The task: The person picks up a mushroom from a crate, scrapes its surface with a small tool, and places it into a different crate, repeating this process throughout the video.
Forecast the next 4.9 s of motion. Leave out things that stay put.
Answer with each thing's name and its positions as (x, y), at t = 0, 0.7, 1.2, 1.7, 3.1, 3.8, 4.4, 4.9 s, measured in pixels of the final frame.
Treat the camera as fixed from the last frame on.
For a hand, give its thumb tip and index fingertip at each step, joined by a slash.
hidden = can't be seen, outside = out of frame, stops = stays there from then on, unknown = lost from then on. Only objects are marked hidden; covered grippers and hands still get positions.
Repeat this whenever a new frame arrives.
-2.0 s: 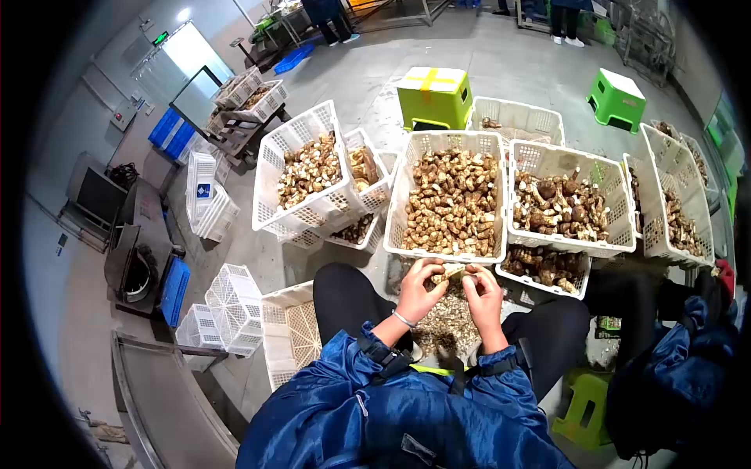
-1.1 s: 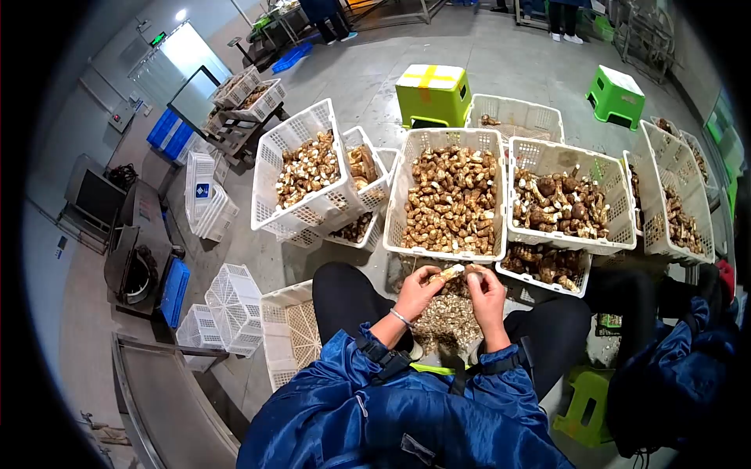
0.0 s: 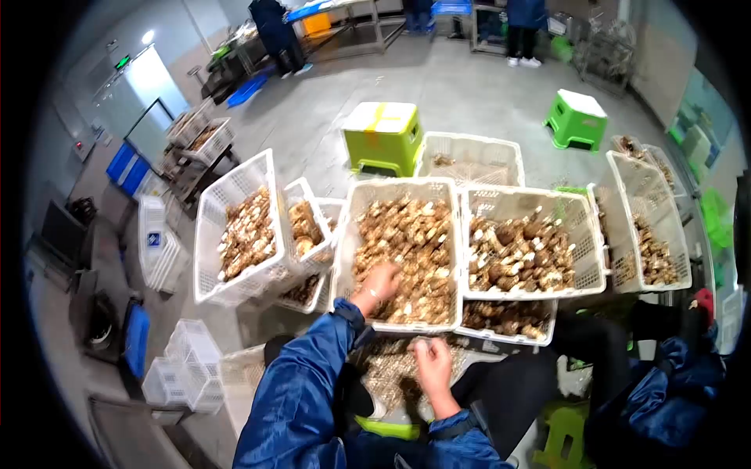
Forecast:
small scraping knife: (415, 341) (421, 335) (418, 341) (401, 359) (398, 370) (408, 366) (403, 370) (398, 372)
brown and white mushroom: hidden hidden (384, 301) (386, 358) (387, 373) stops
left hand: (397, 279)/(396, 270) (419, 284)/(419, 283) (389, 296)/(392, 288) (382, 366)/(379, 349) (388, 378)/(383, 367) stops
right hand: (420, 343)/(417, 348) (421, 337)/(418, 341) (417, 343)/(415, 348) (405, 366)/(406, 357) (404, 375)/(403, 371) (412, 373)/(410, 369) (406, 375)/(405, 372) (401, 381)/(400, 375)

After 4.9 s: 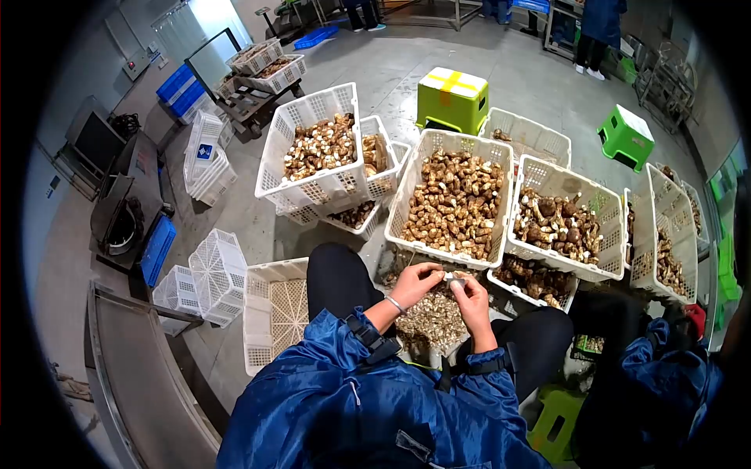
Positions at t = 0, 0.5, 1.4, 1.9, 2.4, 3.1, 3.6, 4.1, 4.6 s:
small scraping knife: (453, 276) (458, 276) (455, 277) (448, 279) (444, 291) (429, 272) (434, 260) (442, 243) (437, 237)
brown and white mushroom: (444, 276) (443, 277) (441, 278) (440, 280) (428, 294) (377, 249) hidden hidden hidden
brown and white mushroom: hidden hidden hidden hidden hidden hidden hidden (438, 207) (431, 239)
left hand: (442, 274)/(442, 268) (438, 272)/(443, 277) (434, 275)/(439, 273) (438, 283)/(438, 275) (420, 288)/(428, 291) (377, 244)/(380, 239) (428, 199)/(426, 198) (445, 212)/(439, 206) (431, 246)/(426, 235)
right hand: (454, 283)/(453, 280) (459, 281)/(458, 287) (457, 283)/(456, 286) (452, 286)/(451, 281) (446, 299)/(444, 299) (427, 277)/(438, 280) (438, 265)/(442, 264) (445, 247)/(451, 248) (440, 244)/(443, 240)

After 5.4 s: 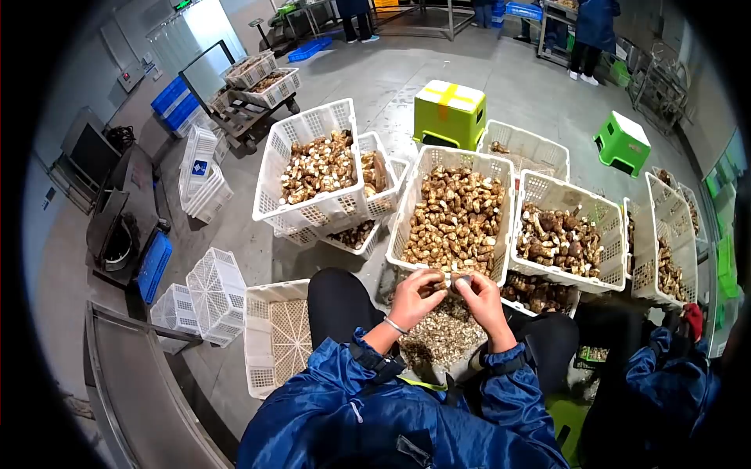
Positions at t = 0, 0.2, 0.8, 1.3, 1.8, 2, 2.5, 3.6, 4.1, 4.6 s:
small scraping knife: (456, 276) (456, 277) (457, 280) (452, 283) (456, 279) (456, 278) (446, 291) hidden hidden hidden
left hand: (444, 292)/(441, 278) (441, 290)/(442, 275) (442, 295)/(436, 266) (441, 296)/(443, 269) (443, 294)/(435, 264) (442, 291)/(434, 266) (346, 179)/(357, 181) (449, 214)/(444, 205) (421, 265)/(414, 242) (440, 294)/(436, 273)
right hand: (459, 282)/(456, 280) (459, 283)/(457, 282) (461, 287)/(459, 287) (454, 290)/(453, 285) (459, 285)/(457, 286) (460, 283)/(457, 286) (447, 297)/(453, 297) (440, 300)/(442, 299) (437, 311)/(439, 309) (440, 307)/(442, 306)

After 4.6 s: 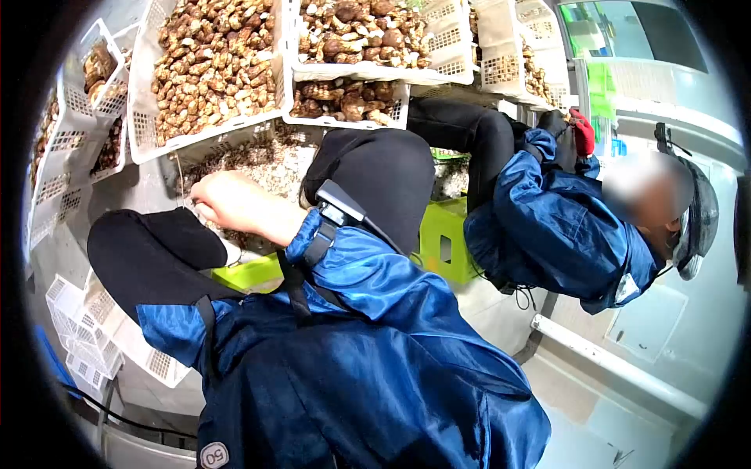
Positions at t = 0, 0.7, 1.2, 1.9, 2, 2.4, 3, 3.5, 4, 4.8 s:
small scraping knife: hidden hidden (185, 168) (179, 200) (175, 202) (179, 194) (190, 190) (190, 194) (196, 188) (193, 186)
brown and white mushroom: hidden hidden (121, 195) (164, 208) (158, 211) (172, 201) (175, 210) (177, 211) (180, 214) (170, 222)
left hand: (162, 237)/(141, 202) (145, 236)/(122, 208) (130, 199)/(120, 172) (172, 219)/(158, 191) (164, 220)/(149, 189) (165, 211)/(170, 185) (164, 220)/(171, 199) (176, 226)/(175, 200) (180, 230)/(174, 204) (175, 240)/(158, 215)
right hand: (203, 209)/(206, 203) (192, 211)/(195, 205) (195, 173)/(196, 165) (187, 210)/(185, 197) (184, 214)/(182, 204) (188, 206)/(189, 197) (196, 201)/(198, 197) (196, 203)/(203, 203) (201, 200)/(205, 200) (196, 193)/(190, 191)

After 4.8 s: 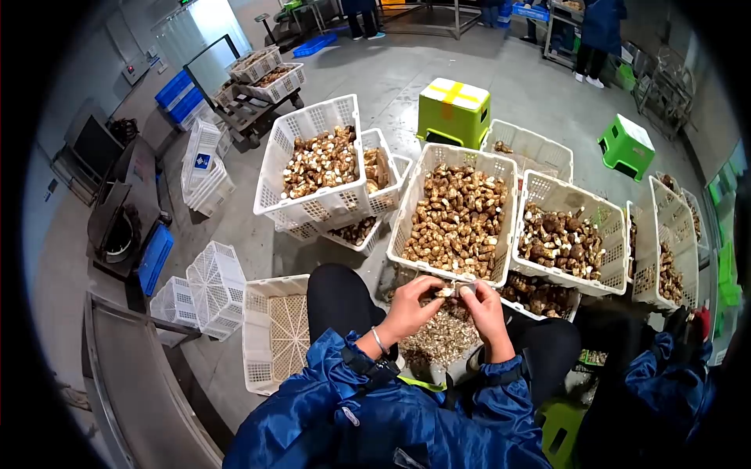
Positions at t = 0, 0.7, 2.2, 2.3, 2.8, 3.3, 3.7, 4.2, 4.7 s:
small scraping knife: (461, 285) (455, 285) (448, 288) (446, 290) hidden hidden hidden (474, 268) (463, 279)
brown and white mushroom: (445, 291) (443, 289) (384, 180) hidden hidden hidden hidden hidden hidden
brown and white mushroom: hidden hidden hidden hidden hidden hidden hidden (448, 251) (452, 282)
left hand: (440, 300)/(441, 283) (437, 288)/(440, 285) (372, 178)/(382, 178) (433, 200)/(436, 201) (476, 233)/(470, 232) (475, 240)/(466, 236) (475, 234)/(471, 232) (455, 257)/(457, 251) (452, 284)/(451, 274)
right hand: (462, 288)/(456, 287) (457, 290)/(455, 285) (449, 294)/(456, 296) (446, 295)/(452, 297) (439, 313)/(441, 315) (442, 316)/(445, 317) (441, 317)/(446, 320) (477, 275)/(480, 271) (467, 284)/(468, 284)

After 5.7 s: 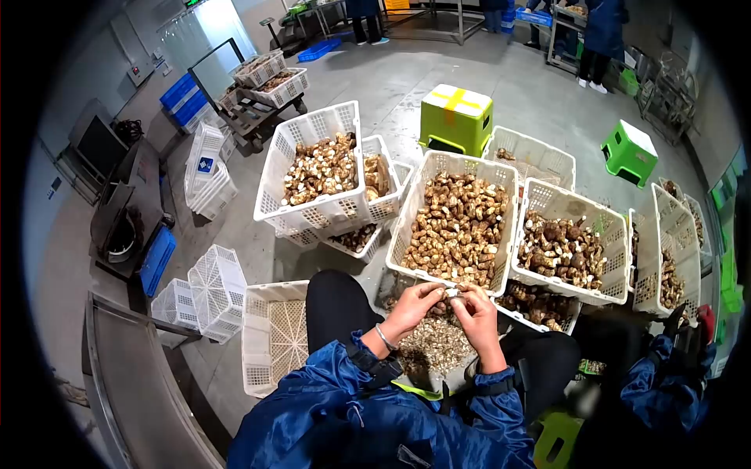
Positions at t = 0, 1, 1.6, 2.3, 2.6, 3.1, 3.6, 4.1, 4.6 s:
brown and white mushroom: (447, 292) (446, 293) (441, 298) (376, 183) hidden hidden hidden hidden hidden
left hand: (442, 290)/(448, 288) (441, 293)/(450, 293) (436, 290)/(447, 297) (381, 189)/(400, 188) (490, 256)/(486, 253) (446, 230)/(440, 226) (395, 161)/(400, 159) (457, 220)/(461, 218) (452, 223)/(456, 219)
right hand: (457, 299)/(460, 297) (461, 296)/(462, 293) (461, 297)/(461, 293) (453, 304)/(457, 304) (445, 316)/(449, 317) (438, 319)/(439, 319) (433, 316)/(435, 318) stops

